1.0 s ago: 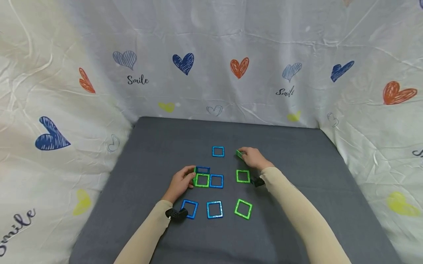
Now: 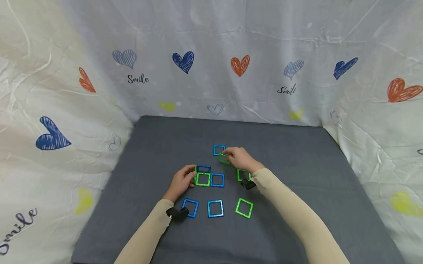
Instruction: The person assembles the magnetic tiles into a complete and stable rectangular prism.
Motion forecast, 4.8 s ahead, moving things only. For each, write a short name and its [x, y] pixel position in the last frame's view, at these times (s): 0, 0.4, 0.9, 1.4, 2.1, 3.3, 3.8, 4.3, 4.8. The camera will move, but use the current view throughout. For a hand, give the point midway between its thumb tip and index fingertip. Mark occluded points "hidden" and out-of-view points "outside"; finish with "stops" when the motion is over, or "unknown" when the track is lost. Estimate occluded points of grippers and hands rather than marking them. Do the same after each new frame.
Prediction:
green square magnetic tile: [225, 158] [221, 162] [219, 166] [218, 169] stops
right hand: [223, 155] [220, 159] [218, 162] [218, 165] stops

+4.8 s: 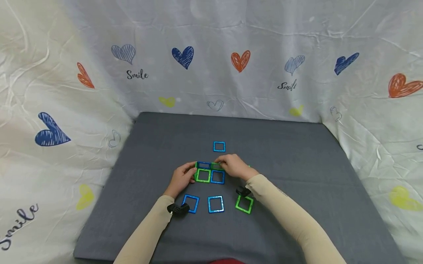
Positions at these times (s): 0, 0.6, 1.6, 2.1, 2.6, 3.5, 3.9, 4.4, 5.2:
green square magnetic tile: [243, 174] [243, 174] [243, 174] [242, 171] [241, 168] [248, 167] [240, 171] [232, 173] [228, 173]
right hand: [216, 163] [220, 160] [240, 172] [239, 173] [239, 168] [246, 159] [238, 165] [231, 168] [226, 168]

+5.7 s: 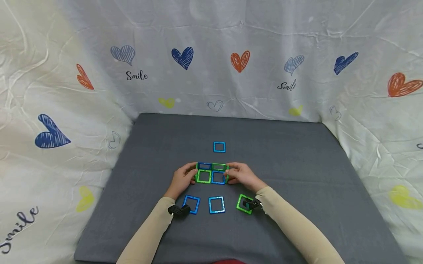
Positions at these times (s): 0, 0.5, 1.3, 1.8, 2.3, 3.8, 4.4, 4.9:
light blue square magnetic tile: [219, 147] [219, 147] [219, 147] [219, 147] [219, 147] [222, 151] [230, 158] [227, 153]
right hand: [224, 168] [223, 168] [222, 168] [225, 165] [226, 150] [219, 153] [226, 161] [224, 155]

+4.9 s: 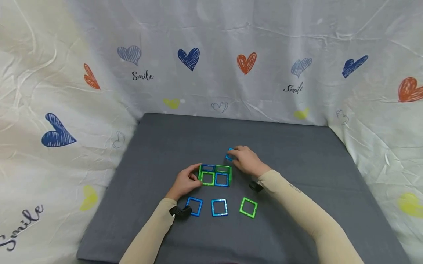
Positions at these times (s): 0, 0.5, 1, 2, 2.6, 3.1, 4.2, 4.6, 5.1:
light blue square magnetic tile: [231, 155] [213, 162] [206, 171] stops
right hand: [228, 157] [210, 166] [202, 175] [202, 175] [208, 178] [215, 193] [215, 211] [214, 211] [214, 206]

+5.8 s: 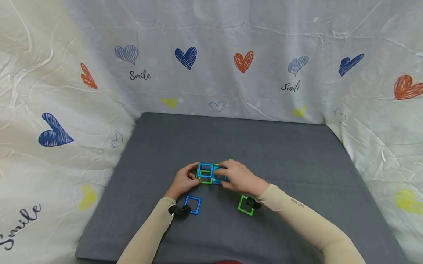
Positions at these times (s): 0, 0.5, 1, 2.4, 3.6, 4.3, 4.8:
light blue square magnetic tile: [206, 170] [206, 170] [206, 170] [206, 170] [206, 170] [212, 177] [213, 177]
light blue square magnetic tile: [220, 174] [220, 171] [220, 171] [220, 171] [221, 171] [220, 165] [215, 163]
left hand: [199, 172] [199, 172] [198, 172] [200, 171] [197, 168] [202, 182] [204, 177]
right hand: [216, 178] [216, 174] [216, 174] [216, 175] [227, 168] [219, 156] [211, 155]

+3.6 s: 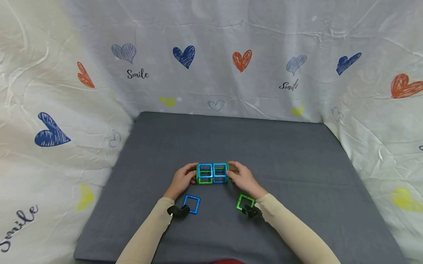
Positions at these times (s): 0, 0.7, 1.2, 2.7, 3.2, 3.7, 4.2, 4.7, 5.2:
light blue square magnetic tile: [205, 170] [211, 176] stops
light blue square magnetic tile: [220, 170] [219, 164] [214, 162] stops
green square magnetic tile: [245, 204] [245, 204] [245, 204] [245, 204] [245, 204] [245, 205] [244, 205] [246, 193] [243, 192]
left hand: [196, 168] [201, 181] stops
right hand: [226, 167] [217, 155] [210, 154] [243, 185] [240, 204] [239, 207] [239, 206] [243, 191] [241, 186]

